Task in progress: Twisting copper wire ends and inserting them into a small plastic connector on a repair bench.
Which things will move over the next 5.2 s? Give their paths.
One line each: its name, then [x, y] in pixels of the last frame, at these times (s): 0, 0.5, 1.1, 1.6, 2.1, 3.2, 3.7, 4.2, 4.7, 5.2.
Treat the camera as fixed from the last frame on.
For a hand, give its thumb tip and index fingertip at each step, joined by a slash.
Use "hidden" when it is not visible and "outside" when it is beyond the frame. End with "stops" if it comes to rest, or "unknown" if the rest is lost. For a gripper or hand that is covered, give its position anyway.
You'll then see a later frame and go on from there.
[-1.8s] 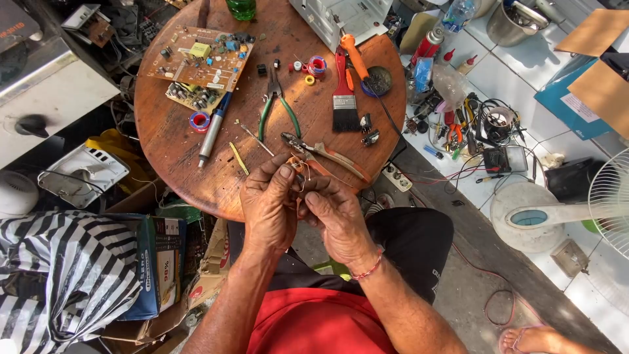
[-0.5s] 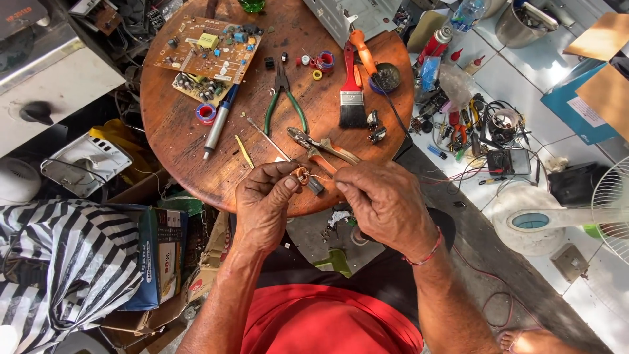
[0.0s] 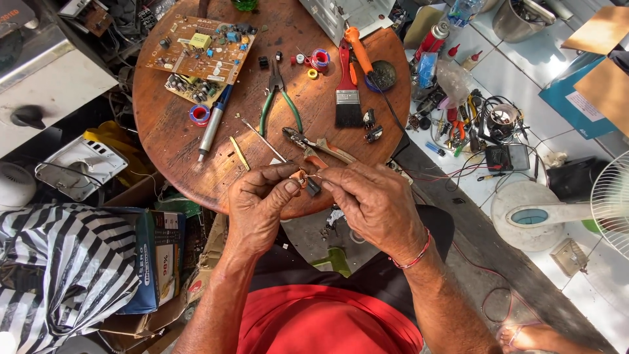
small white plastic connector wound with copper wire: [299, 177] [303, 179] [306, 178] [314, 179] [321, 187] [326, 199] [318, 193] [326, 201] [321, 206] [317, 207]
left hand: [302, 182]/[296, 168] [304, 186]/[295, 171] [314, 183]/[309, 168] [315, 185]/[314, 169] [324, 195]/[317, 174] [328, 208]/[324, 188] [323, 202]/[319, 182] [324, 213]/[315, 182] [326, 217]/[320, 201] [318, 215]/[320, 203]
right hand: [325, 179]/[315, 174] [324, 178]/[317, 178] [326, 175]/[320, 176] [340, 180]/[332, 182] [340, 181]/[336, 182] [340, 192]/[334, 181] [333, 203]/[329, 200] [333, 202]/[333, 204] [329, 209]/[328, 187] [328, 198]/[315, 196]

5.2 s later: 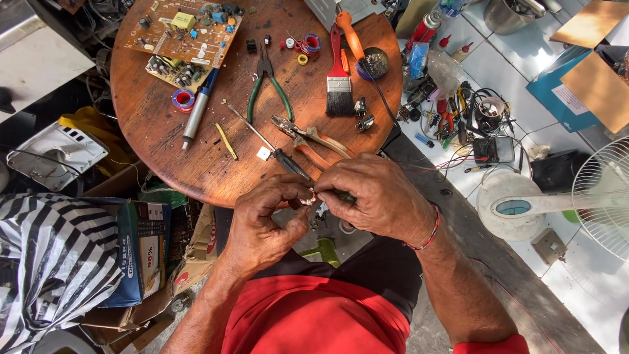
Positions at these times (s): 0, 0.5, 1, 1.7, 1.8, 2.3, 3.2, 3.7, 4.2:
small white plastic connector wound with copper wire: [309, 198] [306, 199] [305, 186] [290, 183] [269, 174] [289, 174] [302, 182] [295, 189] [298, 188]
left hand: [310, 206]/[311, 194] [307, 207]/[311, 200] [310, 197]/[302, 188] [291, 187]/[282, 181] [271, 183]/[259, 176] [286, 180]/[281, 174] [305, 193]/[293, 174] [295, 193]/[296, 182] [296, 198]/[297, 178]
right hand: [320, 188]/[307, 186] [316, 189]/[320, 195] [317, 180]/[321, 183] [308, 175]/[302, 171] [330, 171]/[325, 165] [311, 184]/[307, 167] [312, 187]/[323, 191] [320, 190]/[316, 167] [314, 186]/[309, 189]

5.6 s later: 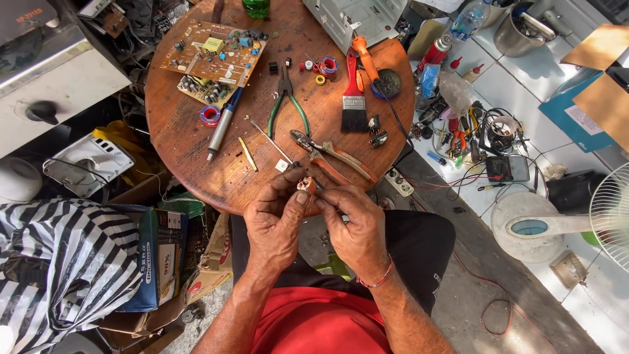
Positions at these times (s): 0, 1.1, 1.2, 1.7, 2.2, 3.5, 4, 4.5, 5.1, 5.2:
small white plastic connector wound with copper wire: [306, 184] [309, 188] [311, 186] [314, 191] [316, 200] [323, 212] [266, 190] [251, 182] [259, 182] [259, 184]
black-handled screwdriver: [287, 157] [287, 157] [287, 157] [287, 157] [287, 157] [287, 157] [287, 157] [281, 160] [303, 202] [302, 205]
left hand: [307, 194]/[303, 176] [308, 191]/[305, 182] [309, 189]/[305, 182] [310, 193]/[305, 191] [317, 207]/[312, 200] [329, 222]/[314, 200] [269, 193]/[260, 183] [258, 186]/[237, 172] [263, 189]/[241, 171] [263, 190]/[241, 174]
right hand: [319, 196]/[315, 193] [313, 198]/[316, 194] [318, 192]/[320, 187] [323, 194]/[325, 197] [327, 203]/[324, 207] [334, 206]/[329, 196] [342, 178]/[340, 174] [303, 175]/[301, 162] [345, 226]/[330, 209] [345, 228]/[329, 211]

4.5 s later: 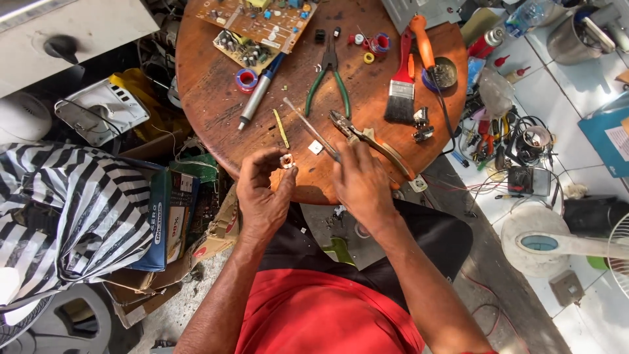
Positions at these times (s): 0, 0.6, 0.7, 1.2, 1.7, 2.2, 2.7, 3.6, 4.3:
small white plastic connector wound with copper wire: [287, 161] [297, 164] [297, 166] [300, 170] [305, 174] [301, 168] [301, 155] [285, 160] [320, 180]
black-handled screwdriver: [322, 143] [352, 196] [351, 199] [349, 204] [362, 204] [354, 199] [334, 211] [315, 147] [314, 145]
left hand: [293, 167]/[273, 148] [300, 172]/[281, 149] [299, 173]/[281, 152] [306, 179]/[282, 157] [303, 182]/[293, 158] [307, 178]/[285, 152] [307, 165]/[280, 147] [293, 171]/[265, 144] [319, 190]/[318, 154]
right hand: [338, 161]/[338, 147] [384, 225]/[372, 206] [383, 227]/[371, 207] [373, 234]/[368, 213] [393, 232]/[379, 213] [387, 228]/[374, 210] [352, 242]/[343, 223] [326, 167]/[321, 156] [332, 176]/[326, 174]

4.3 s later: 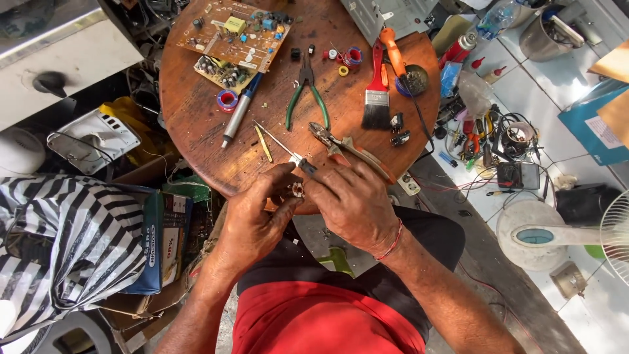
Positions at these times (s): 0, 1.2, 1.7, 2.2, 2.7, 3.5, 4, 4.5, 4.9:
small white plastic connector wound with copper wire: [297, 189] [324, 189] [327, 204] [320, 206] [322, 200] [329, 210] [334, 211] [333, 218] [327, 212]
left hand: [298, 199]/[293, 164] [324, 193]/[320, 178] [332, 212]/[322, 194] [321, 211]/[325, 198] [329, 214]/[319, 196] [337, 224]/[322, 197] [346, 224]/[335, 200] [338, 222]/[336, 202] [325, 220]/[326, 201]
right hand: [308, 183]/[302, 182] [389, 208]/[377, 201] [351, 201]/[342, 193] [355, 214]/[337, 222] [362, 213]/[347, 207] [363, 216]/[351, 213] [362, 216]/[351, 213] [349, 217]/[343, 222] [351, 215]/[345, 216]

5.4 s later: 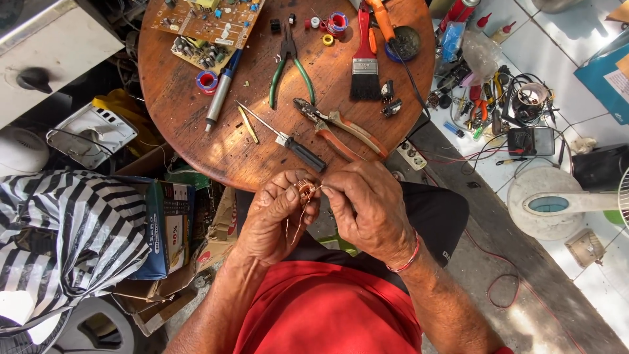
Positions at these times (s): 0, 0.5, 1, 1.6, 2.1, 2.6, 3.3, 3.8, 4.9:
small white plastic connector wound with copper wire: [306, 189] [306, 184] [315, 195] [312, 196] [310, 202] [307, 196] [330, 170] [313, 185] [305, 179]
left hand: [297, 190]/[312, 176] [319, 197]/[305, 178] [322, 201]/[313, 180] [318, 202]/[307, 185] [318, 211]/[307, 195] [308, 199]/[311, 182] [306, 198]/[273, 157] [316, 193]/[315, 177] [306, 188]/[302, 170]
right hand: [326, 182]/[322, 182] [318, 192]/[313, 185] [323, 191]/[319, 193] [324, 199]/[321, 196] [320, 202]/[335, 192] [317, 199]/[312, 198] [344, 185]/[335, 190] [329, 197]/[325, 204] [324, 196]/[328, 177]

